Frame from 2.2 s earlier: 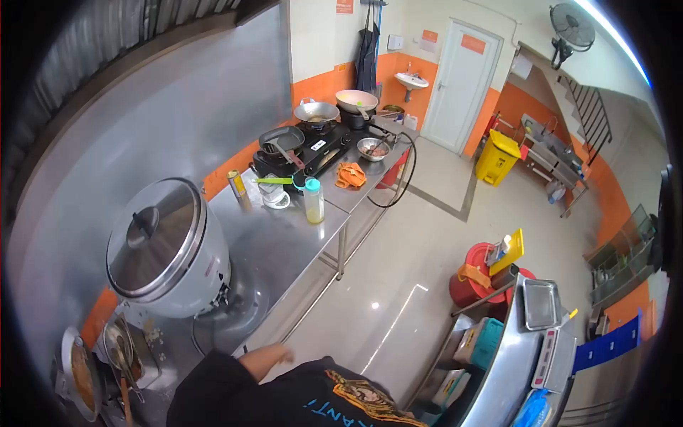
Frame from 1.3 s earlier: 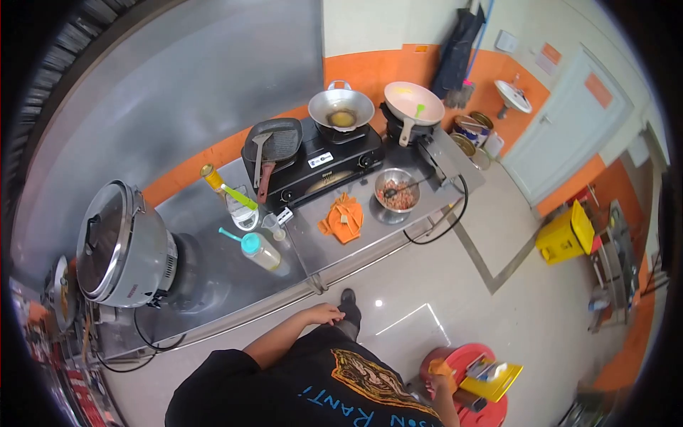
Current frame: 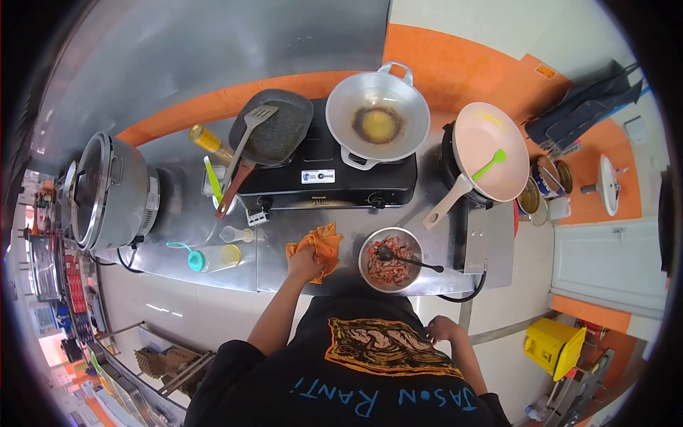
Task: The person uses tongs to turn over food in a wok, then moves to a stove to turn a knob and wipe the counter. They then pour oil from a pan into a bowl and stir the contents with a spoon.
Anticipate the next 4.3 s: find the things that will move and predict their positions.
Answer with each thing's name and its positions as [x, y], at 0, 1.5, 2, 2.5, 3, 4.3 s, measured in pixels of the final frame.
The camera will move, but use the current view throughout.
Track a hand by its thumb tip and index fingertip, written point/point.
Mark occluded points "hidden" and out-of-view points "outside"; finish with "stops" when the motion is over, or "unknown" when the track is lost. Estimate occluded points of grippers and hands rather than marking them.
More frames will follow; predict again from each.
orange rubber glove: [318, 252] [309, 258] [307, 258] [308, 258] [308, 258] [301, 257]
left hand: [326, 265]/[313, 261] [306, 271]/[296, 266] [305, 272]/[296, 266] [305, 272]/[295, 266] [305, 272]/[295, 266] [309, 261]/[299, 249]
right hand: [423, 331]/[428, 338] [370, 209]/[382, 209] stops

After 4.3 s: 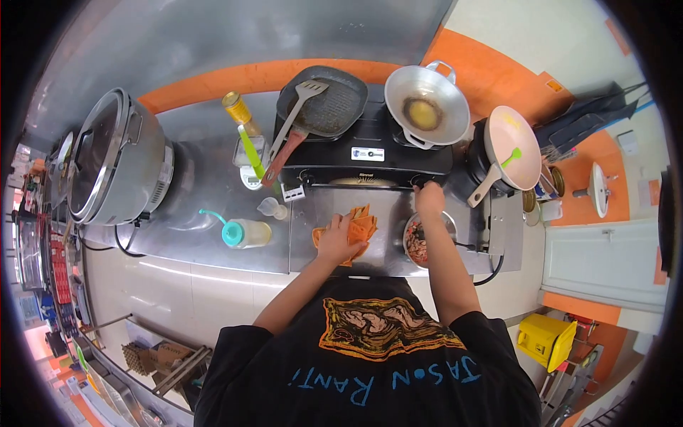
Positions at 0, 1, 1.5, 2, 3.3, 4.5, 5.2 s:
left hand: [362, 236]/[351, 223] [326, 231]/[328, 226] [321, 238]/[323, 234] [322, 235]/[323, 233] [322, 235]/[323, 233] [322, 234]/[322, 233] [320, 233]/[324, 227]

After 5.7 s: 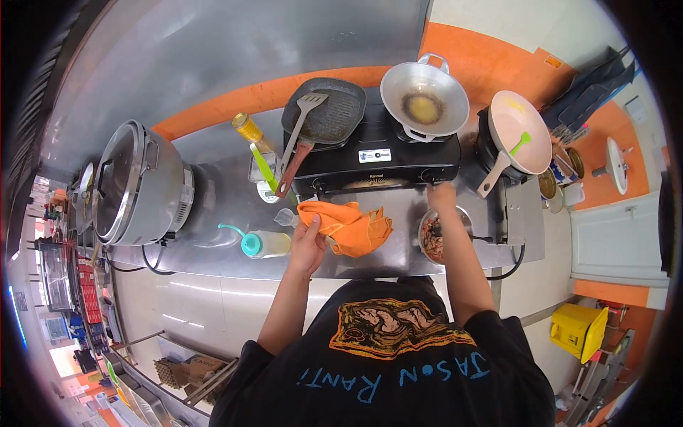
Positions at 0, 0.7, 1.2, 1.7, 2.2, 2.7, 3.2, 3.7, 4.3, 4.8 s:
orange rubber glove: [339, 223] [384, 233] [388, 236] [391, 218] [400, 161] [415, 139] [420, 138] [412, 140] [396, 179] [394, 239]
silver two-handled wok: [424, 99] [424, 99] [424, 99] [424, 99] [424, 99] [425, 98] [426, 100] [423, 105] [402, 132] [400, 181]
left hand: [317, 217]/[322, 207] [371, 241]/[376, 234] [360, 231]/[381, 229] [375, 214]/[397, 202] [381, 158]/[393, 148] [410, 126]/[406, 128] [417, 130]/[411, 132] [402, 130]/[399, 133] [389, 175]/[383, 177] [384, 236]/[381, 232]
right hand: [427, 183]/[434, 189] [399, 226]/[404, 218] [406, 223]/[402, 220] [422, 211]/[425, 197] [511, 257]/[508, 246] [527, 255]/[524, 247] [528, 248]/[525, 241] [528, 240]/[525, 234] [519, 239]/[517, 233] [497, 245]/[502, 233]

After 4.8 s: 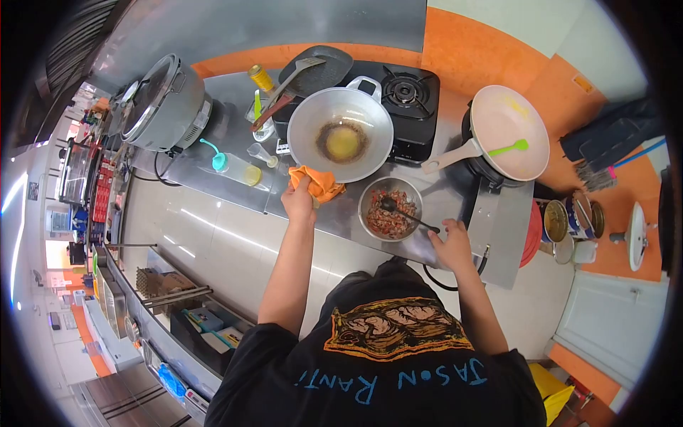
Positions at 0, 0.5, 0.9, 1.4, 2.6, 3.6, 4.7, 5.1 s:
orange rubber glove: [317, 183] [308, 214] [314, 227] [317, 230] [323, 234] [325, 223] [291, 213] [282, 215]
silver two-handled wok: [340, 135] [335, 172] [334, 182] [340, 184] [353, 192] [369, 193] [331, 175] [315, 174]
black long-handled spoon: [409, 217] [404, 216] [419, 222] [431, 220] [441, 225] [447, 239] [421, 248] [411, 239]
left hand: [306, 174]/[308, 173] [307, 211]/[308, 209] [310, 223]/[312, 221] [313, 226]/[313, 222] [325, 233]/[324, 231] [334, 230]/[333, 232] [282, 210]/[284, 215] [269, 210]/[273, 214]
right hand: [433, 233]/[445, 223] [423, 228]/[427, 228] [436, 234]/[437, 233] [449, 232]/[449, 232] [460, 241]/[460, 239] [466, 263]/[460, 265] [442, 267]/[440, 269] [433, 258]/[428, 260]

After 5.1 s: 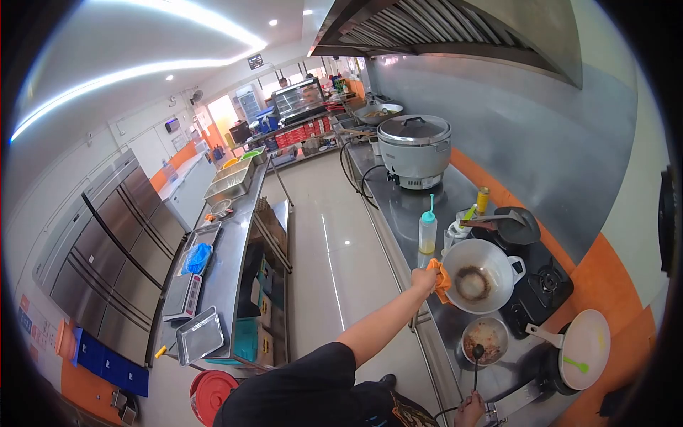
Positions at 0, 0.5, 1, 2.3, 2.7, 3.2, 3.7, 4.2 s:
orange rubber glove: [440, 279] [442, 271] [440, 269] [489, 261] [532, 270] [534, 270] [533, 265] [531, 265]
silver two-handled wok: [478, 276] [481, 271] [477, 270] [524, 260] [557, 271] stops
black long-handled spoon: [476, 369] [476, 365] [483, 363] [486, 365] [487, 374] [493, 366] [491, 351] [487, 347]
left hand: [438, 269]/[435, 274] [440, 263]/[438, 268] [441, 260]/[440, 264] [493, 247]/[489, 251] [536, 253]/[532, 257] [535, 256]/[532, 261] [527, 251]/[526, 257] [521, 260]/[521, 263]
right hand: [476, 392]/[471, 391] [477, 386]/[472, 385] [481, 385]/[477, 385] [483, 388]/[479, 387] [477, 397]/[475, 395] [484, 387]/[480, 387] [490, 369]/[487, 371] [482, 364]/[486, 363]

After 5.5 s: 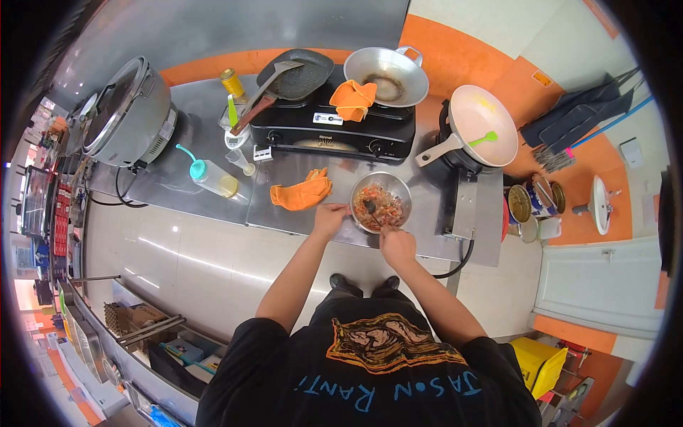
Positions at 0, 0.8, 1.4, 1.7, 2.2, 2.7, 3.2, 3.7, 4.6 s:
black long-handled spoon: [377, 218] [399, 218] [390, 226] [386, 224] [412, 201] [381, 213] [386, 213] [395, 212] [398, 207]
left hand: [348, 209]/[348, 207] [354, 214]/[345, 210] [353, 213]/[344, 212] [352, 211]/[342, 212] [353, 214]/[349, 215] [346, 211]/[347, 210] [341, 215]/[345, 212] [337, 222]/[341, 220] [296, 292]/[298, 295]
right hand: [384, 231]/[389, 234] [399, 229]/[402, 233] [398, 238]/[403, 240] [393, 233]/[397, 236] [413, 221]/[414, 222] [391, 223]/[392, 225] [394, 225]/[398, 228] [401, 223]/[404, 227] [405, 214]/[405, 215]

